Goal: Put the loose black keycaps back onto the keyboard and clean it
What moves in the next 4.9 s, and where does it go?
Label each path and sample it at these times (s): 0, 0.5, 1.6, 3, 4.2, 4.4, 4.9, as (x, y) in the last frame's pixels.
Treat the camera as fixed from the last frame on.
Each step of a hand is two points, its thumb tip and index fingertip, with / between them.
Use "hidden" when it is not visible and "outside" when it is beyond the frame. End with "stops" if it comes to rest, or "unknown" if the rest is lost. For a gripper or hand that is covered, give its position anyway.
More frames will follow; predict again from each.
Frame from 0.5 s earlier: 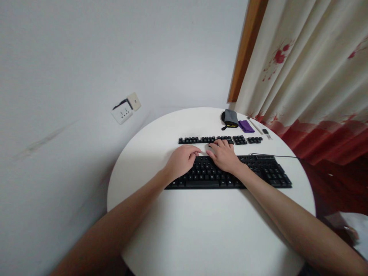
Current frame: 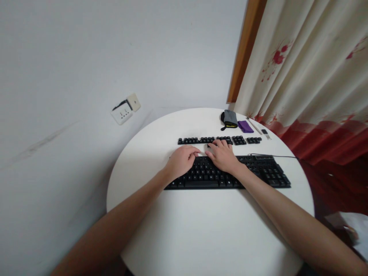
black keycap: (209, 146) (205, 148) (204, 150) (212, 166) (212, 168) (212, 168) hidden
black keycap: hidden hidden (214, 151) (220, 153) (216, 166) stops
left hand: (193, 154)/(201, 154) (192, 153)/(200, 153) (203, 153)/(207, 147) (213, 168)/(214, 169) stops
right hand: (206, 152)/(208, 146) (208, 150)/(206, 146) (215, 151)/(211, 152) (221, 154)/(218, 153) (220, 167)/(216, 168) (220, 167)/(216, 168) (224, 168)/(214, 169)

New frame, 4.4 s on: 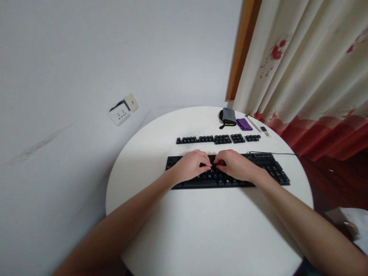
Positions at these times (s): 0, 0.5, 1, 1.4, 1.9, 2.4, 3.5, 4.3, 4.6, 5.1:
black keycap: (217, 143) (217, 143) (217, 143) (217, 143) (217, 143) (217, 142) (208, 151) (199, 151) (203, 145) (207, 148)
black keycap: (221, 142) (221, 142) (221, 142) (221, 142) (221, 142) hidden hidden (214, 149) stops
left hand: (211, 168)/(213, 170) (210, 169)/(213, 170) (208, 170)/(209, 174) (207, 162)/(213, 164) (208, 166)/(217, 168) (209, 162)/(216, 162) (201, 155)/(206, 154) (199, 153)/(203, 149) (203, 146)/(204, 141) (208, 149)/(207, 146)
right hand: (218, 166)/(215, 167) (222, 167)/(213, 168) (223, 171)/(216, 171) (221, 159)/(214, 161) (228, 143)/(221, 141) (213, 147)/(215, 142) (213, 150)/(207, 146) (214, 149)/(210, 149) (217, 148)/(213, 148) (216, 149)/(213, 146)

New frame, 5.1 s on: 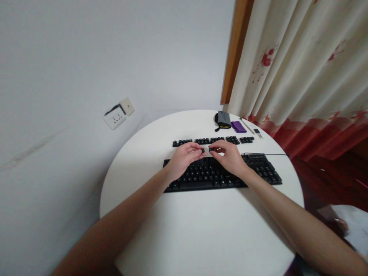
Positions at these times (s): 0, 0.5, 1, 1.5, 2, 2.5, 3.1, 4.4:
black keycap: (202, 150) (207, 159) (217, 167) (216, 167) hidden hidden hidden hidden
black keycap: (210, 150) (213, 147) (217, 144) (220, 149) (222, 158) (220, 165) stops
left hand: (203, 151)/(202, 148) (208, 163)/(210, 159) (217, 168)/(220, 168) (215, 166)/(219, 168) (213, 169)/(219, 170) (213, 169)/(220, 170) (213, 169)/(220, 170) (217, 168)/(218, 172)
right hand: (211, 151)/(208, 149) (214, 149)/(212, 146) (219, 146)/(216, 142) (220, 150)/(217, 147) (224, 160)/(221, 159) (224, 167)/(219, 167) (224, 167)/(220, 167) (220, 163)/(223, 163)

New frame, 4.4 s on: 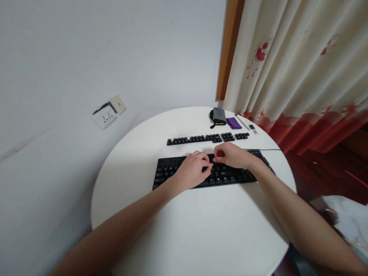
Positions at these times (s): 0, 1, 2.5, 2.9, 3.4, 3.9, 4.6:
black keycap: (214, 141) (214, 141) (203, 150) (198, 149) (203, 153) (205, 155) (211, 161)
black keycap: (219, 140) (219, 140) (206, 150) (206, 151) (206, 151) (211, 146) (215, 146)
left hand: (211, 166)/(213, 169) (203, 157)/(208, 160) (199, 155)/(202, 155) (195, 152)/(201, 151) (201, 155)/(206, 156) (205, 157)/(205, 157) (209, 166)/(214, 159)
right hand: (215, 161)/(218, 160) (225, 139)/(220, 138) (208, 147)/(204, 149) (207, 151)/(204, 153) (208, 150)/(208, 150) (212, 145)/(210, 145) (218, 146)/(212, 145)

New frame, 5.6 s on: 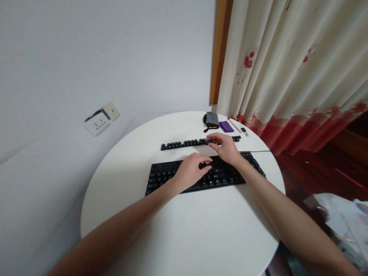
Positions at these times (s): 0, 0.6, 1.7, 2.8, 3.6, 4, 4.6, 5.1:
black keycap: (208, 142) (210, 140) (210, 142) (217, 164) (219, 163) (220, 163) hidden hidden
left hand: (211, 167)/(214, 162) (214, 169)/(216, 169) (213, 171)/(216, 170) (210, 172)/(215, 168) (216, 172)/(218, 167) (216, 172)/(219, 168) (217, 172)/(218, 167) (219, 173)/(220, 169)
right hand: (209, 144)/(206, 138) (210, 142)/(208, 137) (212, 144)/(209, 139) (222, 166)/(217, 166) (220, 165)/(219, 163) (221, 162)/(223, 161) (220, 163)/(222, 161) (227, 134)/(226, 137)

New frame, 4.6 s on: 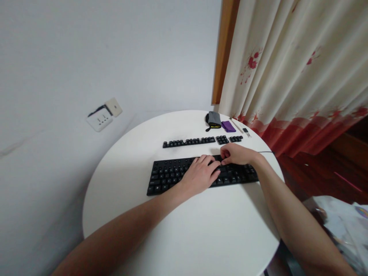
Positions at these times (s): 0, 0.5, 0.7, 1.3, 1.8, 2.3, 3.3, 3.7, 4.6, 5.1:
black keycap: (220, 143) (220, 143) (220, 143) (221, 143) (219, 144) (206, 152) (206, 147) (204, 147) (200, 147) (202, 149)
black keycap: (224, 143) (224, 143) (224, 143) hidden hidden (210, 152) (211, 149) (205, 148) (210, 145) (215, 141)
left hand: (219, 171)/(220, 166) (221, 172)/(222, 167) (221, 173)/(222, 167) (220, 172)/(221, 166) (218, 171)/(220, 166) (201, 153)/(204, 152) (205, 154)/(209, 157) (201, 153)/(205, 155) (200, 151)/(201, 144) (201, 151)/(206, 146)
right hand: (222, 162)/(224, 160) (229, 133)/(228, 137) (234, 131)/(231, 132) (226, 145)/(220, 142) (224, 145)/(218, 142) (212, 156)/(204, 153) (216, 150)/(208, 152) (213, 150)/(203, 147) (210, 147)/(208, 141) (216, 143)/(212, 139)

